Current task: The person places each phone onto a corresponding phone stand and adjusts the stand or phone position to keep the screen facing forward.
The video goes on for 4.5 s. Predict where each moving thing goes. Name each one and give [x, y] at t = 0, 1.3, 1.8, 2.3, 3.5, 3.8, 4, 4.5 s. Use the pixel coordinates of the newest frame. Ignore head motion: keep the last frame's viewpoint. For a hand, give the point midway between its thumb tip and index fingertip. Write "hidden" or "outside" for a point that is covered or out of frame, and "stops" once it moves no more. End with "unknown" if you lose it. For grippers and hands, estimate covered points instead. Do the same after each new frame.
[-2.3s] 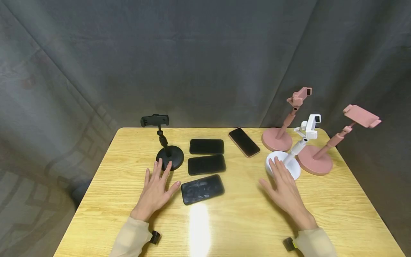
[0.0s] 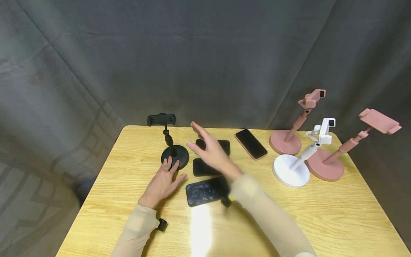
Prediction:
left hand: [183, 170] [182, 172] [182, 173] [182, 176] [183, 178] [183, 178] [183, 179] [185, 181]
right hand: [191, 132] [170, 121] [171, 123] [172, 126] [176, 128] [181, 144] [183, 156] [188, 178]

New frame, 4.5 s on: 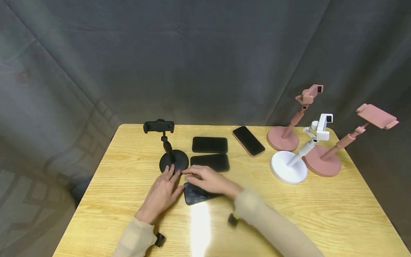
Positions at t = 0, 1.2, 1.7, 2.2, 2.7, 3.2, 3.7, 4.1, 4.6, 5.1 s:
black smartphone: [201, 193] [200, 192] [200, 192] [201, 191] [206, 188] [212, 180] [210, 183] [211, 179] stops
left hand: [182, 180] [185, 184] [186, 184] [184, 182] [191, 185] [203, 189] [208, 188] [213, 188] [208, 184] [201, 184]
right hand: [185, 176] [192, 196] [192, 196] [194, 194] [199, 189] [206, 181] [209, 178] [215, 173] [221, 165] [222, 165]

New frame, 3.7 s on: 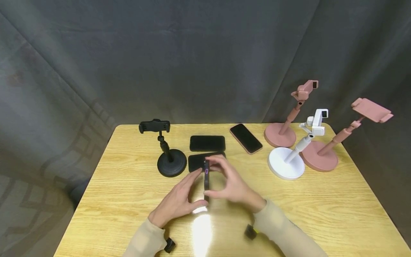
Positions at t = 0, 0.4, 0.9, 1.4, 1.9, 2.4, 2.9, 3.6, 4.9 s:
black smartphone: [207, 181] [207, 178] [208, 175] [206, 176] [205, 178] [198, 183] [197, 181] [198, 179] [207, 178]
left hand: [206, 187] [211, 186] [205, 183] [198, 183] [197, 184] [200, 184] [200, 181] [202, 180] [208, 177]
right hand: [207, 176] [212, 171] [218, 163] [219, 163] [221, 160] [222, 162] [214, 167] [204, 172] [202, 174]

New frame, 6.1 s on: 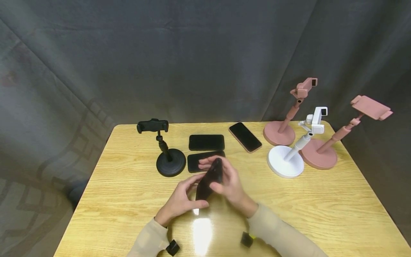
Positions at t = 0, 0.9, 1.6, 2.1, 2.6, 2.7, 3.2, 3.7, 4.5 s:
black smartphone: [209, 181] [210, 182] [210, 183] [211, 184] [209, 185] [209, 185] [207, 185] [201, 175] [180, 148]
left hand: [210, 190] [203, 182] [158, 153] [140, 137] [137, 125] [138, 124] [142, 123] stops
right hand: [210, 172] [211, 172] [209, 175] [210, 175] [208, 176] [208, 176] [205, 176] [198, 167] [173, 140]

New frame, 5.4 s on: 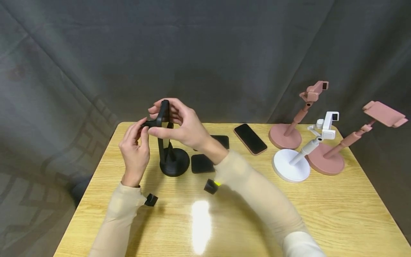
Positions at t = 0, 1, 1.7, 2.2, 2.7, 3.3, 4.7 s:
black phone stand: [169, 144] [169, 146] [169, 151] [169, 153] stops
black smartphone: [162, 128] [160, 127] [157, 124] [157, 122] stops
right hand: [154, 118] [152, 112] [150, 106] [151, 101] [153, 98] stops

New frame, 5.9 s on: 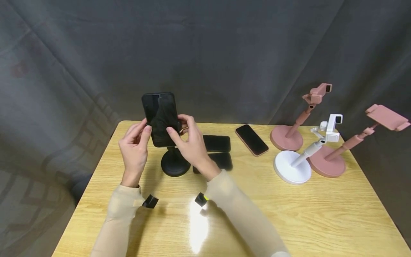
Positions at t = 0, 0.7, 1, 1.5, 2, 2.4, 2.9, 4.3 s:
left hand: [148, 123] [149, 122] [149, 123] [149, 123] [149, 126] [147, 136] [153, 154] [204, 187]
right hand: [174, 123] [176, 126] [176, 126] [176, 126] [178, 131] [192, 143] [213, 156] [235, 173]

